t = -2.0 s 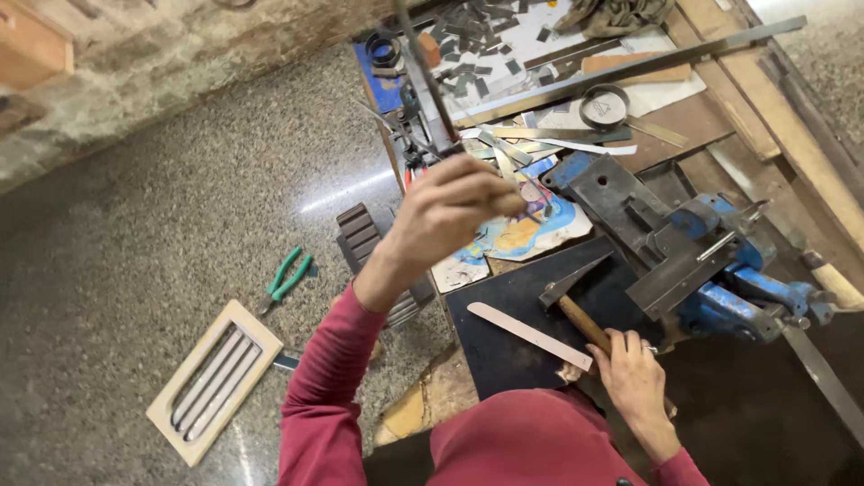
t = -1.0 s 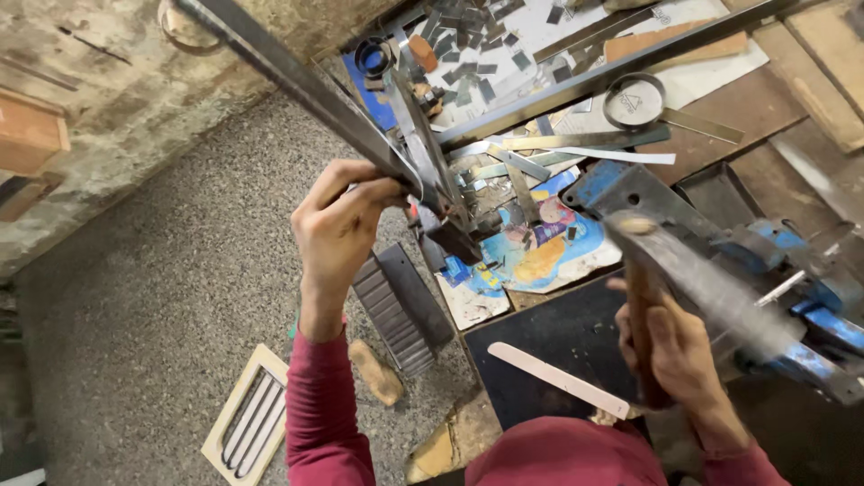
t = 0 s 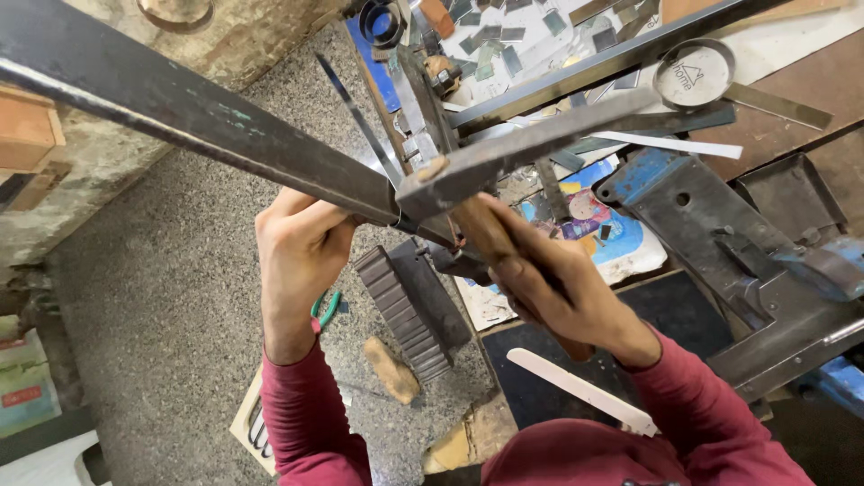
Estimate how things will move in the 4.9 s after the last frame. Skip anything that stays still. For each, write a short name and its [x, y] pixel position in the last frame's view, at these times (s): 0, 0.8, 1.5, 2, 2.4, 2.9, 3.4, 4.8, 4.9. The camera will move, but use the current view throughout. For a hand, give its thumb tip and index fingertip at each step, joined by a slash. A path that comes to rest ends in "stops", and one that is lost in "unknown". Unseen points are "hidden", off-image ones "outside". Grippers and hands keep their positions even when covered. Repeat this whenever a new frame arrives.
wooden-handled hammer: [475, 223] [536, 228] outside outside stops
bent steel strip: [386, 165] [385, 178] [417, 330] [333, 419] [350, 420] outside outside outside outside
pale pink wooden template with rounded tip: [581, 390] [581, 390] [581, 390] [540, 402] [570, 463] outside outside [443, 475] [442, 476]
left hand: [356, 204]/[370, 193] [345, 202]/[362, 185] [379, 365]/[376, 373] [305, 431]/[304, 431] [325, 435]/[312, 424] outside/[326, 484] outside outside/[318, 479] outside/[319, 479]
right hand: [516, 261]/[497, 195] [528, 260]/[512, 205] [626, 374]/[635, 322] [560, 416]/[571, 381] outside/[602, 480] outside outside outside/[468, 481] outside/[470, 485]

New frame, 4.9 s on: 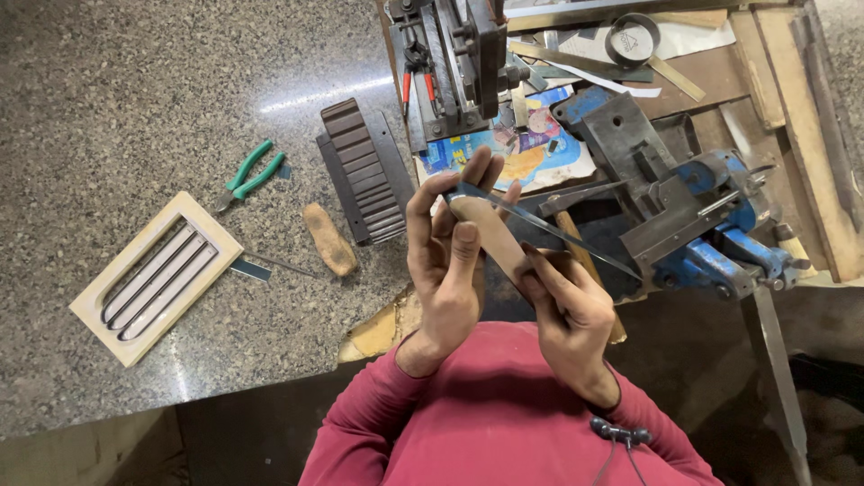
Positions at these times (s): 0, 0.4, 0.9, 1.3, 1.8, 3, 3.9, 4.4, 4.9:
wooden-handled hammer: [571, 234] [571, 234] [571, 234] [571, 234] [622, 234] outside outside outside [764, 263]
bent steel strip: [510, 209] [515, 206] [510, 205] [420, 201] [474, 217] [800, 403] [761, 338] [830, 351] [750, 190]
pale pink wooden template with rounded tip: [501, 247] [504, 244] [508, 243] [505, 260] [491, 278] stops
left hand: [466, 224]/[454, 177] [476, 225]/[463, 172] [473, 220]/[443, 156] [413, 213]/[417, 209] [464, 254]/[461, 239] [723, 397]/[764, 415] [710, 371]/[734, 364] [757, 360]/[824, 373] [728, 295]/[758, 276]
right hand: [531, 276]/[529, 247] [533, 276]/[532, 248] [529, 269]/[529, 240] [520, 271]/[517, 257] [578, 259]/[601, 235] [822, 422]/[804, 421] [773, 435]/[763, 438] [847, 410]/[826, 408] [659, 291]/[649, 289]

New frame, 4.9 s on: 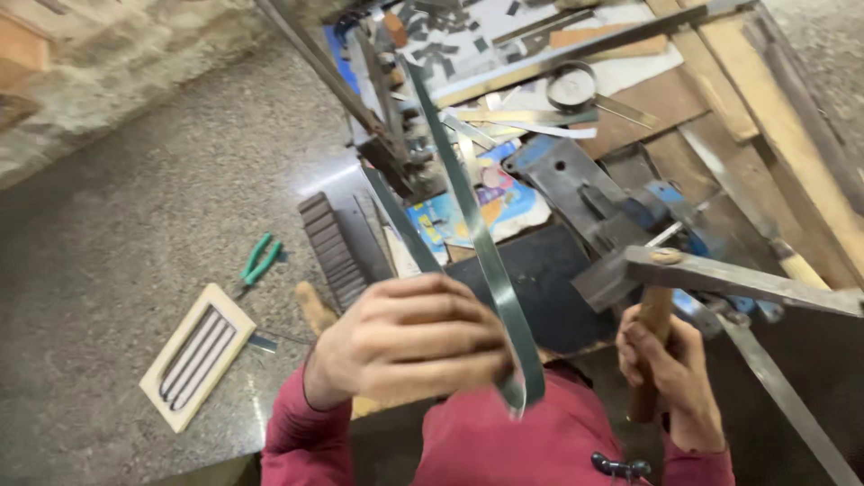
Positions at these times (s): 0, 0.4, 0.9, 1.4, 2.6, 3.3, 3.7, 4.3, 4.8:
wooden-handled hammer: [656, 305] [556, 279] [476, 185] [405, 125] [427, 139] [533, 292] [504, 297] stops
bent steel strip: [494, 277] [337, 150] [320, 108] [321, 115] [324, 110] [299, 194] [267, 284] [303, 328] [318, 312]
pale pink wooden template with rounded tip: [479, 326] [479, 326] [479, 326] [479, 326] [479, 326] [479, 326] [441, 337] [426, 309] [385, 340]
left hand: [479, 373]/[498, 355] [304, 156]/[320, 152] [279, 128]/[296, 114] [280, 132]/[300, 122] [283, 137]/[301, 122] [271, 230]/[267, 221] [270, 307]/[254, 305] [309, 327]/[300, 318] [294, 338]/[278, 310]
right hand: [631, 327]/[624, 324] [554, 306]/[536, 302] [489, 224]/[490, 178] [424, 176]/[423, 109] [429, 182]/[445, 123] [526, 309]/[531, 272] [460, 365]/[456, 325] [451, 337]/[442, 306] [415, 363]/[407, 337]

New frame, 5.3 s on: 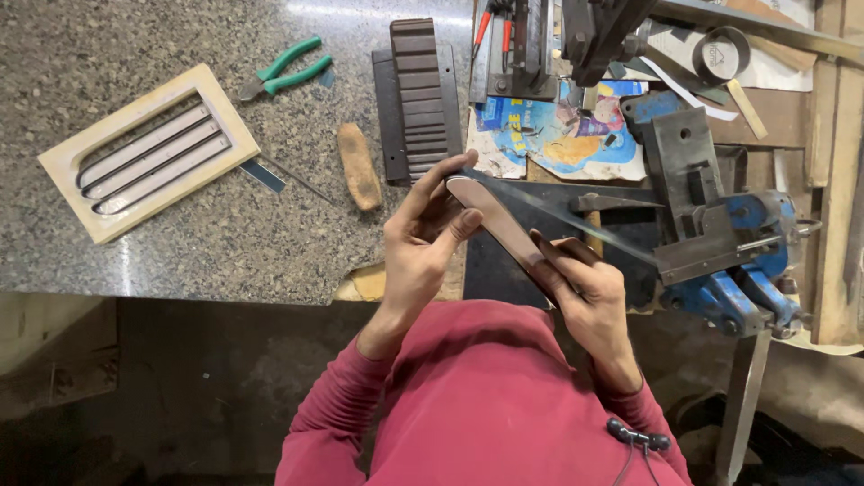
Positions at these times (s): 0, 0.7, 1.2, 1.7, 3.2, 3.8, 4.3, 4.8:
bent steel strip: [520, 197] [539, 196] [548, 201] [546, 204] [668, 225] [737, 253] [779, 153] [714, 132]
pale pink wooden template with rounded tip: [504, 228] [516, 228] [521, 237] [516, 242] [539, 223] stops
long steel lever of the blue bending machine: [747, 412] [747, 412] [747, 412] [747, 412] [747, 412] [747, 412] [708, 393] [670, 415]
left hand: [476, 217]/[460, 159] [498, 217]/[482, 152] [512, 227]/[493, 152] [512, 233]/[492, 160] [607, 271]/[623, 250] [667, 282]/[710, 267] [726, 178]/[755, 158] [678, 141]/[701, 129]
right hand: [536, 267]/[533, 241] [554, 273]/[554, 246] [554, 279]/[556, 254] [554, 286]/[557, 258] [701, 210]/[691, 200] [784, 225]/[771, 216] [698, 418]/[723, 415] [701, 457]/[710, 467]

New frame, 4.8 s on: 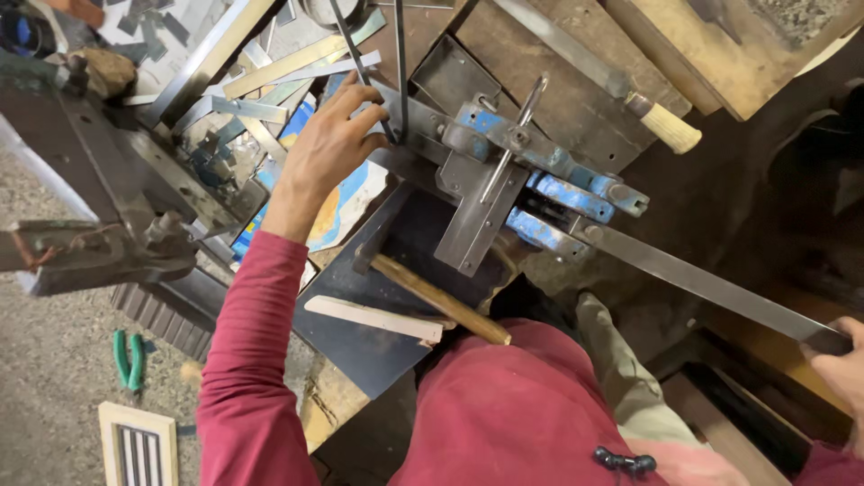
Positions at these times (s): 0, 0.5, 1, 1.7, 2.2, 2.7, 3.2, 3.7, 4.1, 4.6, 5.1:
bent steel strip: [402, 88] [411, 89] [411, 99] [415, 92] [423, 94] [422, 101] [409, 81] [389, 77] [368, 164] [327, 420] [239, 408]
long steel lever of the blue bending machine: [722, 292] [712, 297] [695, 290] [691, 297] [691, 290] [691, 286] [694, 280] [714, 284] [720, 311] stops
left hand: [384, 140]/[382, 113] [382, 137]/[383, 113] [380, 141]/[383, 122] [377, 136]/[387, 125] [375, 138]/[383, 128] [373, 146]/[378, 137] [370, 134]/[378, 125] [367, 135]/[373, 115] [368, 258]/[350, 230] outside/[310, 446] [232, 442]/[192, 414]
right hand: [785, 326]/[806, 328] [772, 334]/[793, 327] [757, 333]/[778, 325] [753, 340]/[770, 333] [749, 341]/[769, 326] [754, 338]/[768, 330] [754, 328]/[770, 318] [771, 339]/[796, 319] [724, 305]/[754, 278] [396, 416]/[361, 419] [325, 445]/[309, 439]

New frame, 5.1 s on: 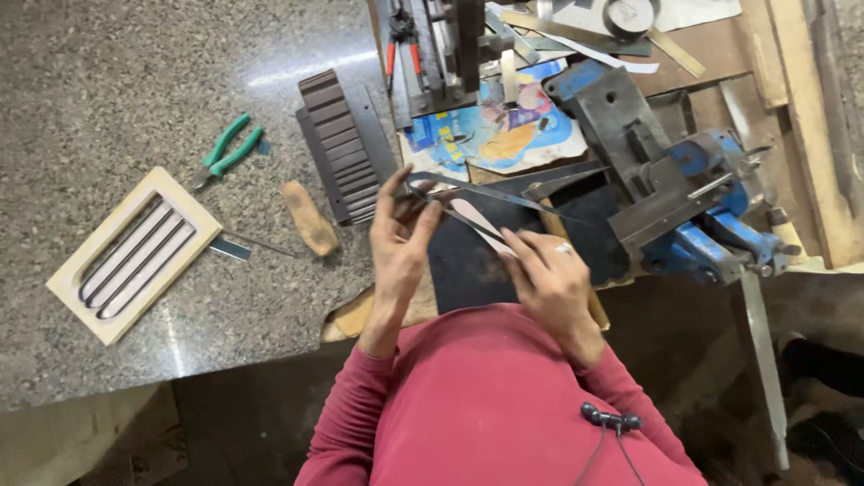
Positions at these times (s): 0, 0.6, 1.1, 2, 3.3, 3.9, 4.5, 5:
bent steel strip: [466, 186] [398, 175] [438, 200] [458, 204] [457, 202] [366, 190] [502, 220] [584, 175]
pale pink wooden template with rounded tip: [489, 229] [526, 243] [466, 234] [472, 238] [461, 233] [507, 234] [536, 234] [570, 234]
left hand: [434, 210]/[409, 171] [348, 194]/[312, 159] [401, 234]/[363, 191] [425, 237]/[391, 183] [410, 218]/[391, 170] [329, 184]/[316, 145] [496, 200]/[507, 170] [580, 199]/[596, 147]
right hand: [513, 255]/[512, 240] [539, 270]/[549, 253] [491, 267]/[499, 233] [511, 270]/[506, 248] [502, 266]/[501, 247] [528, 258]/[530, 240] [491, 261]/[490, 245] [693, 269]/[696, 258]

